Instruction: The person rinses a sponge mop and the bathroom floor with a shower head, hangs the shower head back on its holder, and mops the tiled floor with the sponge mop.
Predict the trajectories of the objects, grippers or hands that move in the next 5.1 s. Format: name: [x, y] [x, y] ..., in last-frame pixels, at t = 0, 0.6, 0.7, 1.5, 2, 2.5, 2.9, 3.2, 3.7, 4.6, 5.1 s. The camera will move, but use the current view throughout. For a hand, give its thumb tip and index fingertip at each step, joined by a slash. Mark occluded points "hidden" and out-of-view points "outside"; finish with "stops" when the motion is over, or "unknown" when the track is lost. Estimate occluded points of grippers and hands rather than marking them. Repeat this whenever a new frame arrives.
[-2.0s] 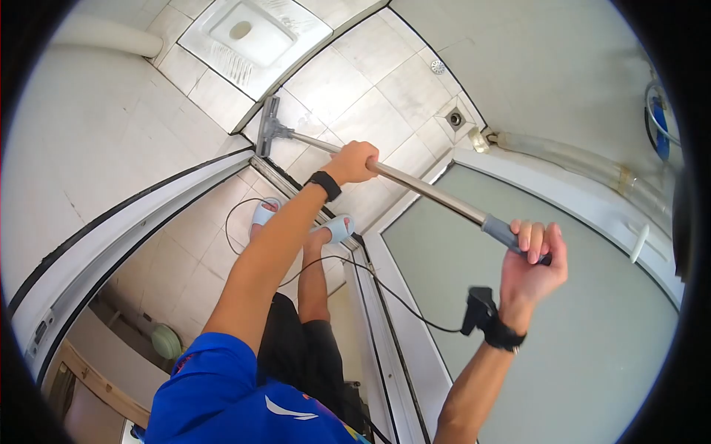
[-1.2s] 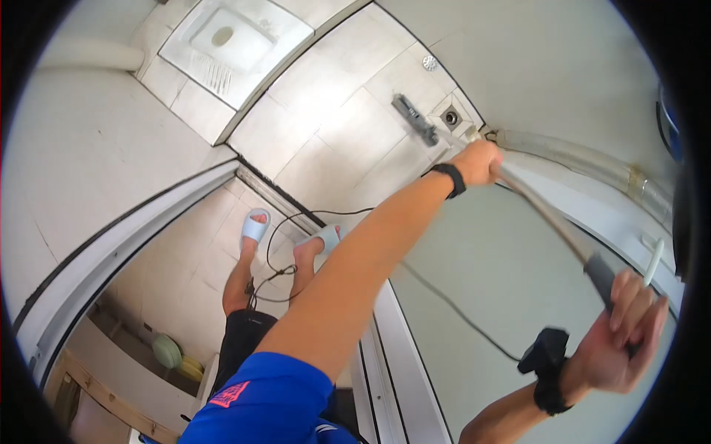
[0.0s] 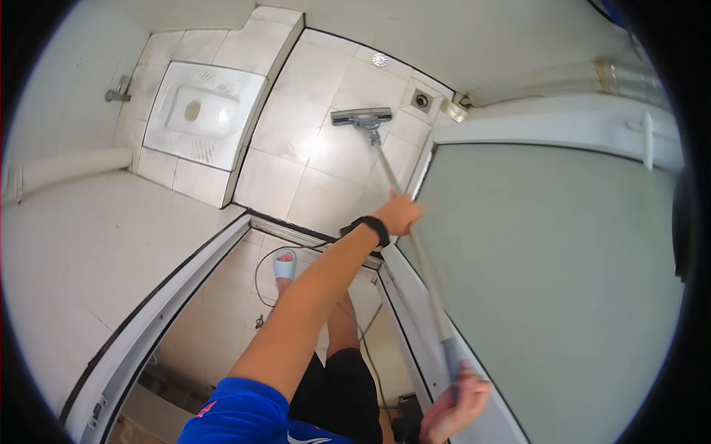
sponge mop with steel handle: [397, 191] [340, 279] [338, 279] [358, 267] [338, 342] [297, 239] [330, 300] [329, 308] [274, 172] [278, 313] [292, 281]
left hand: [407, 229]/[406, 225] [321, 329]/[323, 321] [306, 326]/[306, 315] [343, 321]/[339, 297] [343, 389]/[343, 383] [315, 278]/[316, 274] [344, 353]/[345, 347] [338, 371]/[342, 365] [272, 211]/[278, 203] [311, 351]/[310, 343] [332, 308]/[329, 294]
right hand: [465, 384]/[463, 389] [292, 414]/[298, 406] [288, 408]/[292, 401] [313, 370]/[323, 359] outside [323, 372]/[335, 355] [354, 437]/[369, 423] outside/[355, 433] [251, 299]/[266, 281] [334, 438]/[343, 423] [411, 383]/[400, 380]

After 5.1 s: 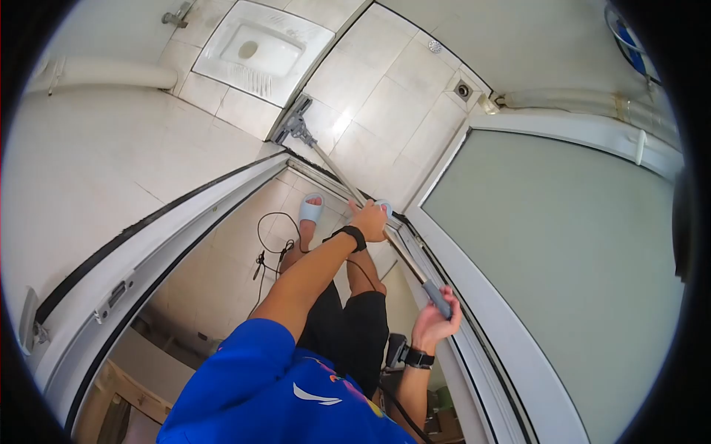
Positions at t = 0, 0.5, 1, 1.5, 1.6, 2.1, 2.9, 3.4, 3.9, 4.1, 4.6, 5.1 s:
sponge mop with steel handle: [358, 198] [431, 201] [438, 233] [354, 203] [347, 196] [320, 173] [303, 135] [299, 135] [297, 127] [297, 127] [298, 129] [296, 138]
left hand: [381, 235]/[379, 223] [466, 242]/[462, 234] [445, 266]/[443, 262] [370, 282]/[369, 278] [360, 272]/[359, 269] [290, 79]/[275, 81] [250, 57]/[251, 61] [239, 77]/[240, 77] [244, 87]/[244, 80] [244, 90]/[244, 82] [242, 91]/[241, 83] [276, 98]/[291, 110]
right hand: [458, 300]/[448, 297] [574, 294]/[560, 310] [541, 378]/[517, 380] [367, 388]/[366, 384] [354, 373]/[356, 372] [355, 372]/[361, 371] [341, 318]/[346, 322] [341, 298]/[351, 304] [332, 287]/[341, 293] [336, 290]/[345, 297] [341, 287]/[350, 293] [351, 281]/[357, 279]

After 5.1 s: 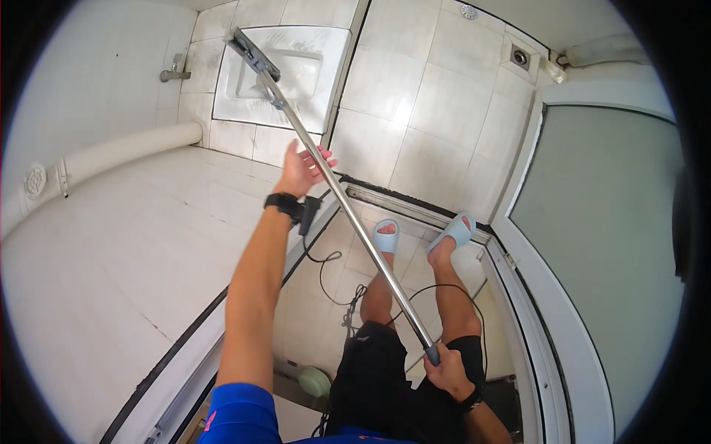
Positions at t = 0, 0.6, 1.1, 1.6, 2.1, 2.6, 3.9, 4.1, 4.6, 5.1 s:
sponge mop with steel handle: [333, 183] [345, 199] [403, 312] [329, 316] [200, 202] [193, 61] [198, 69] [196, 67] [199, 74] [201, 75]
left hand: [292, 139]/[318, 148] [326, 154]/[335, 161] [405, 240]/[407, 240] [381, 366]/[396, 375] [301, 272]/[307, 288] [243, 88]/[254, 99] [217, 95]/[227, 109] stops
right hand: [426, 357]/[432, 354] [430, 389]/[438, 387] outside outside [349, 413]/[373, 410] [307, 177]/[325, 189] [238, 149]/[251, 166] [237, 146]/[253, 162] [236, 154]/[254, 169] [240, 153]/[255, 170]

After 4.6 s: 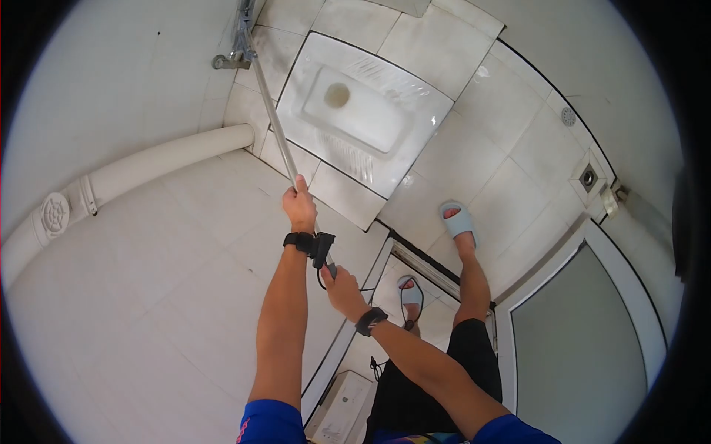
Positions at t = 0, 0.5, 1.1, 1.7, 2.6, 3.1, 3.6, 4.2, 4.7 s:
sponge mop with steel handle: [279, 133] [282, 136] [289, 144] [395, 374] outside outside outside outside outside
left hand: [299, 175]/[307, 190] [301, 174]/[309, 193] [316, 191]/[327, 206] [423, 381]/[423, 387] [394, 429]/[393, 430] outside outside outside outside
right hand: [322, 268]/[333, 277] [325, 268]/[334, 278] [349, 303]/[357, 305] outside outside outside outside outside outside

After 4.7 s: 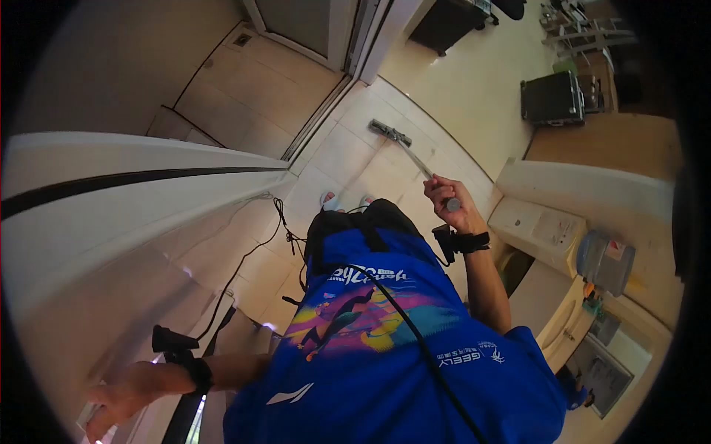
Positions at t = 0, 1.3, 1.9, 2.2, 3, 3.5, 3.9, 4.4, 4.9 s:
sponge mop with steel handle: [418, 162] [306, 68] [380, 78] [381, 93] [353, 89] [290, 88] [349, 85] [287, 97] [339, 89]
left hand: [84, 380]/[83, 410] [363, 126]/[327, 124] [440, 218]/[416, 220] [455, 230]/[438, 229] [415, 83]/[422, 89] [319, 82]/[326, 89] [403, 69]/[413, 75] [320, 91]/[323, 98] [398, 89]/[394, 95]
right hand: [437, 173]/[433, 179] [373, 64]/[367, 60] [436, 77]/[443, 75] [433, 101]/[437, 98] [452, 96]/[450, 92] [347, 87]/[340, 82] [442, 71]/[439, 68] [346, 92]/[344, 88] [428, 96]/[427, 91]

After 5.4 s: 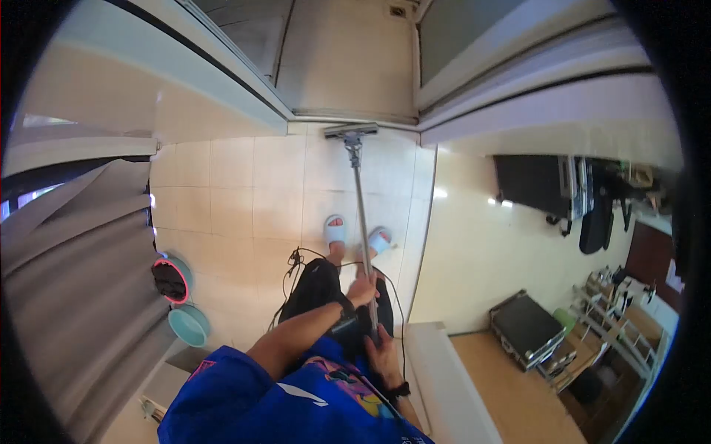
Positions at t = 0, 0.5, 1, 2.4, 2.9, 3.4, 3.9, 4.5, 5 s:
sponge mop with steel handle: [362, 222] [347, 267] [328, 370] [362, 407] [391, 429] [439, 349] [425, 349] [440, 360] [423, 381]
left hand: [374, 273]/[371, 279] [354, 307]/[351, 298] [312, 397]/[311, 397] [351, 387]/[359, 383] [354, 421]/[356, 419] [386, 359]/[388, 356] [373, 361]/[373, 360] [399, 357]/[398, 357] [385, 375]/[384, 375]
right hand: [365, 336]/[371, 326] [340, 360]/[351, 353] [297, 440]/[306, 437] outside outside [376, 410]/[377, 401] [378, 419]/[377, 413] [403, 403]/[397, 395] [391, 424]/[386, 416]

